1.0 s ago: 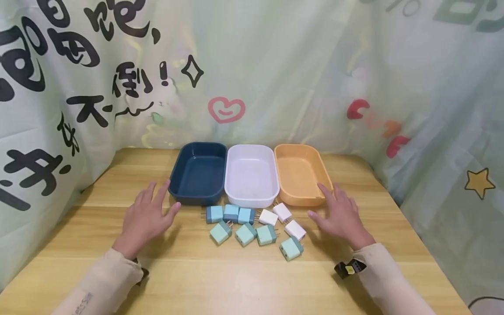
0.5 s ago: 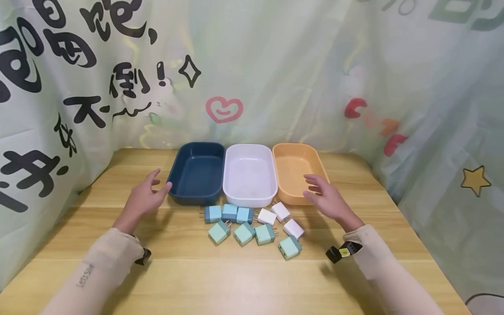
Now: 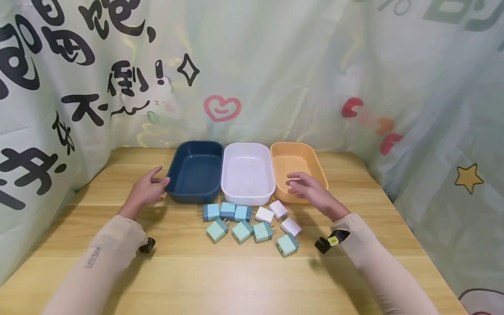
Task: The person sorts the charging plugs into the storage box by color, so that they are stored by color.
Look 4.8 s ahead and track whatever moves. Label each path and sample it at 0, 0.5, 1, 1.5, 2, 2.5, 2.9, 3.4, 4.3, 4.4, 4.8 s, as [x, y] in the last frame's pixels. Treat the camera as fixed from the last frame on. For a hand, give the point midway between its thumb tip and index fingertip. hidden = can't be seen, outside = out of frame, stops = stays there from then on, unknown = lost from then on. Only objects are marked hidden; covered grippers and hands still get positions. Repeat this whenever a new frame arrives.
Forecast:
right hand: [293, 181] [277, 180] [262, 181] [254, 184] [246, 190] [236, 197] [230, 203] [226, 206] [218, 213] [217, 214] [217, 219]

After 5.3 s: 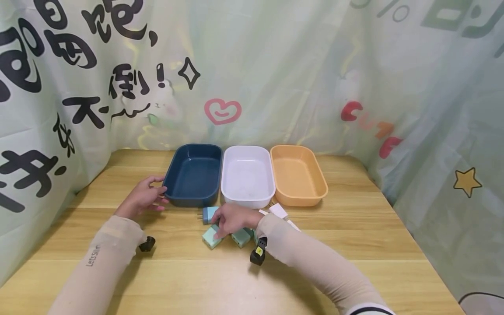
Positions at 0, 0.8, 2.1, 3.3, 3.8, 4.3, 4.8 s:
mint green charging plug: [213, 236] [212, 237] [208, 228] [204, 203] [200, 192] [200, 182] [197, 181]
right hand: [216, 233] [218, 239] [212, 227] [206, 199] [204, 184] [208, 169] [208, 166]

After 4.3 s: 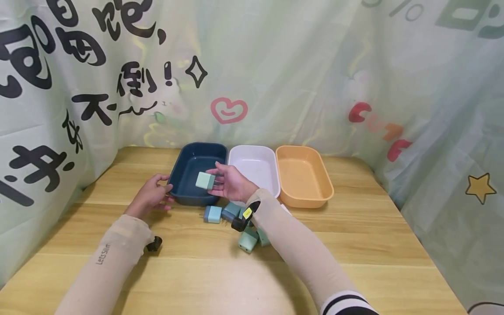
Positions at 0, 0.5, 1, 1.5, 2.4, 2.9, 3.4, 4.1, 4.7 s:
mint green charging plug: [206, 181] [202, 180] [187, 186] stops
right hand: [213, 168] [213, 165] [214, 168] [217, 174] [235, 208] [245, 219] [247, 232] [249, 243] [248, 240]

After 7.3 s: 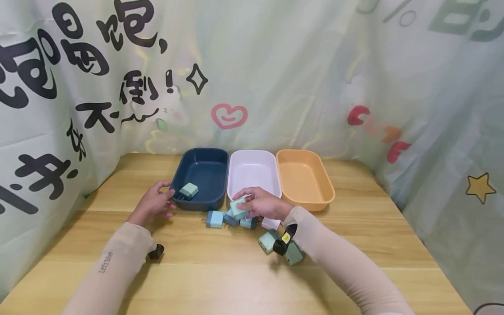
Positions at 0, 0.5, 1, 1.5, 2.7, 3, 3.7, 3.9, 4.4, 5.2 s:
mint green charging plug: [239, 208] [234, 201] [229, 194] [227, 187] [220, 179] [210, 183] [206, 196] stops
right hand: [238, 204] [235, 194] [232, 184] [233, 173] [227, 165] [226, 165] [231, 169] [234, 171] [243, 179] [257, 207]

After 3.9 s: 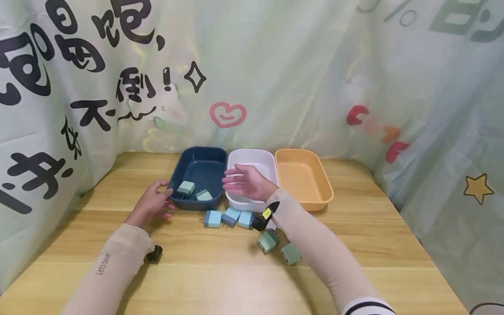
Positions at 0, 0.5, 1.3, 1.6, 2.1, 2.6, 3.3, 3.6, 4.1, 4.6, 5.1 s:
right hand: [232, 170] [241, 179] [256, 207] [262, 218] [271, 224] [273, 228] [270, 239] [271, 241] [270, 244] [266, 249] [266, 240]

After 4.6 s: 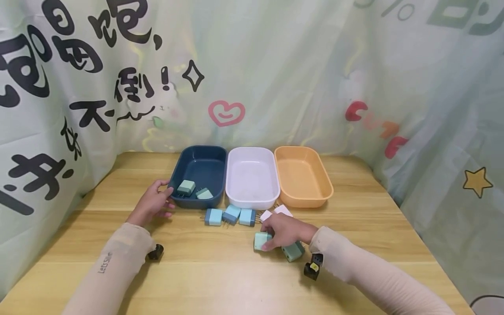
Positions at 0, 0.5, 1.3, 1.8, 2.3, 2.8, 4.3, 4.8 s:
mint green charging plug: [263, 242] [263, 236] [259, 219] [255, 213] [249, 205] [242, 197] [226, 178] [220, 171]
right hand: [267, 246] [266, 237] [259, 217] [255, 210] [250, 198] [242, 185] [231, 165] [230, 158]

